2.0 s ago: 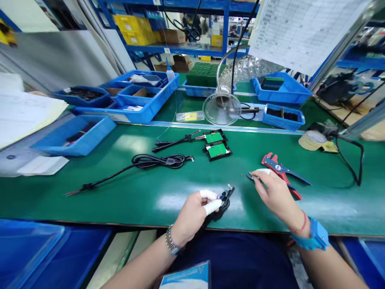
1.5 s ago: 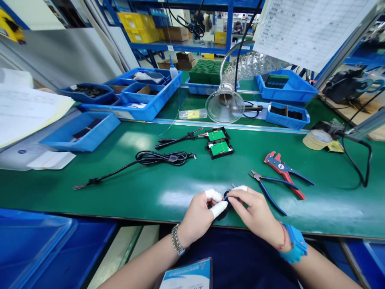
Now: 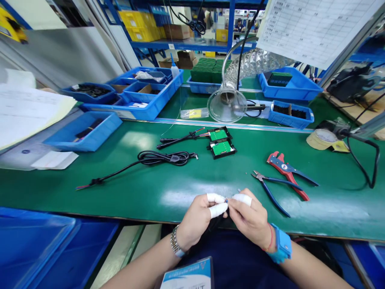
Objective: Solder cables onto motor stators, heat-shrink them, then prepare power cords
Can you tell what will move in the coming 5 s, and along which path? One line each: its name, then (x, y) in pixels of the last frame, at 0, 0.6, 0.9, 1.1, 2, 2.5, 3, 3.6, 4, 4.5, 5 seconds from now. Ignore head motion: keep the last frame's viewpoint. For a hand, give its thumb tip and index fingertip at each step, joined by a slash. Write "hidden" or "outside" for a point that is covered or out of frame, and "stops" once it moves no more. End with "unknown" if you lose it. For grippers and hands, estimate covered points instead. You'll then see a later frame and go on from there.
black coiled power cord: (218, 218) (225, 203) (225, 201) (225, 200) (224, 208) (220, 208) (224, 212) (224, 214) (222, 213) (221, 214) (222, 211)
blue-handled diagonal cutters: (270, 185) (270, 185) (270, 185) (270, 185) (270, 185) (267, 183) (243, 199) (242, 200) (242, 201) (244, 203) (246, 204)
left hand: (230, 206)/(229, 212) (229, 209)/(231, 212) (229, 211)/(230, 213) (229, 211)/(230, 214) (227, 202)/(226, 205) (220, 196)/(216, 193) (220, 199)/(217, 200) (221, 201)/(217, 201) (222, 204)/(217, 204) (226, 207)/(221, 208) (228, 205)/(220, 203)
right hand: (232, 206)/(224, 203) (240, 207)/(231, 203) (237, 209)/(230, 206) (237, 210)/(230, 207) (267, 189)/(271, 172) (272, 190)/(276, 179) (251, 207)/(246, 190) (254, 204)/(246, 191) (255, 206)/(246, 191) (258, 206)/(250, 195) (257, 208)/(252, 195)

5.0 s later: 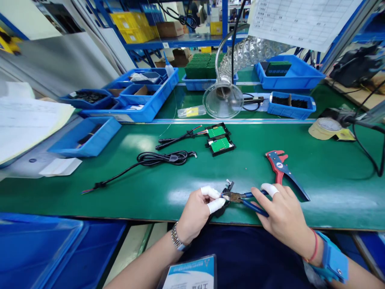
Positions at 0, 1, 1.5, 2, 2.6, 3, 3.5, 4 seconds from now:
black coiled power cord: (221, 208) (220, 201) (216, 200) (217, 200) (224, 198) (227, 198) (228, 198) (222, 207)
blue-handled diagonal cutters: (245, 199) (248, 201) (245, 200) (245, 200) (259, 190) (249, 183) (262, 186) (262, 186)
left hand: (227, 202)/(219, 200) (223, 198)/(222, 200) (221, 197)/(222, 201) (221, 198)/(222, 202) (223, 197)/(224, 200) (227, 200)/(227, 203) (228, 200)/(228, 204) (227, 199)/(225, 201)
right hand: (257, 203)/(251, 190) (258, 207)/(254, 193) (256, 207)/(253, 192) (256, 207)/(252, 192) (259, 202)/(261, 187) (246, 197)/(245, 184) (243, 183)/(241, 187) (228, 196)/(225, 197)

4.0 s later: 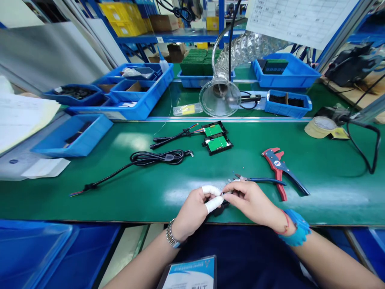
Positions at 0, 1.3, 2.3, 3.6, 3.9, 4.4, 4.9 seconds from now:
black coiled power cord: (220, 207) (219, 208) (223, 213) hidden (186, 127) (177, 136) (177, 136)
black coiled power cord: (152, 159) (152, 159) (152, 159) (152, 159) (152, 159) (171, 158) (169, 173)
blue-handled diagonal cutters: (253, 181) (253, 181) (253, 181) (253, 181) (253, 181) (256, 187) (268, 187)
left hand: (225, 199)/(223, 201) (224, 194)/(221, 199) (227, 203)/(225, 209) unknown
right hand: (226, 195)/(223, 196) (227, 194)/(225, 196) (231, 195)/(227, 196) (258, 189)/(253, 188) (263, 204)/(258, 198) (253, 206)/(256, 183) (270, 197)/(267, 180)

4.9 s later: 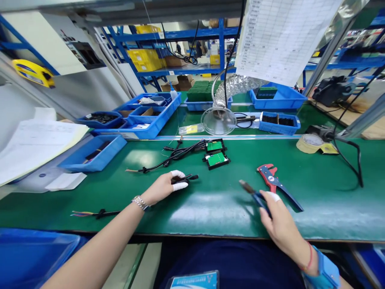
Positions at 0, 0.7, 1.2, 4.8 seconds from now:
black coiled power cord: (171, 185) (167, 206) (164, 220) (115, 235)
blue-handled diagonal cutters: (257, 197) (320, 185) (315, 191) (315, 191)
red and blue wire stripper: (273, 180) (273, 180) (277, 184) (238, 224)
left hand: (187, 183)/(186, 180) (194, 190)/(196, 192) (214, 208)/(209, 220) (202, 217)/(205, 220)
right hand: (261, 208)/(259, 192) (302, 193)/(319, 181) (288, 202)/(283, 186) (242, 271)/(225, 247)

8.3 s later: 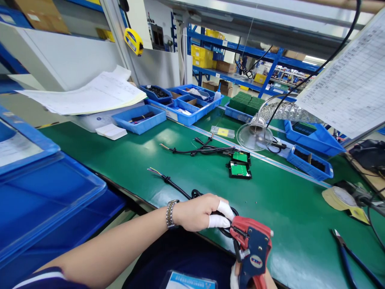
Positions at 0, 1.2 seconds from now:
right hand: outside/(229, 278) (231, 265)/(232, 271)

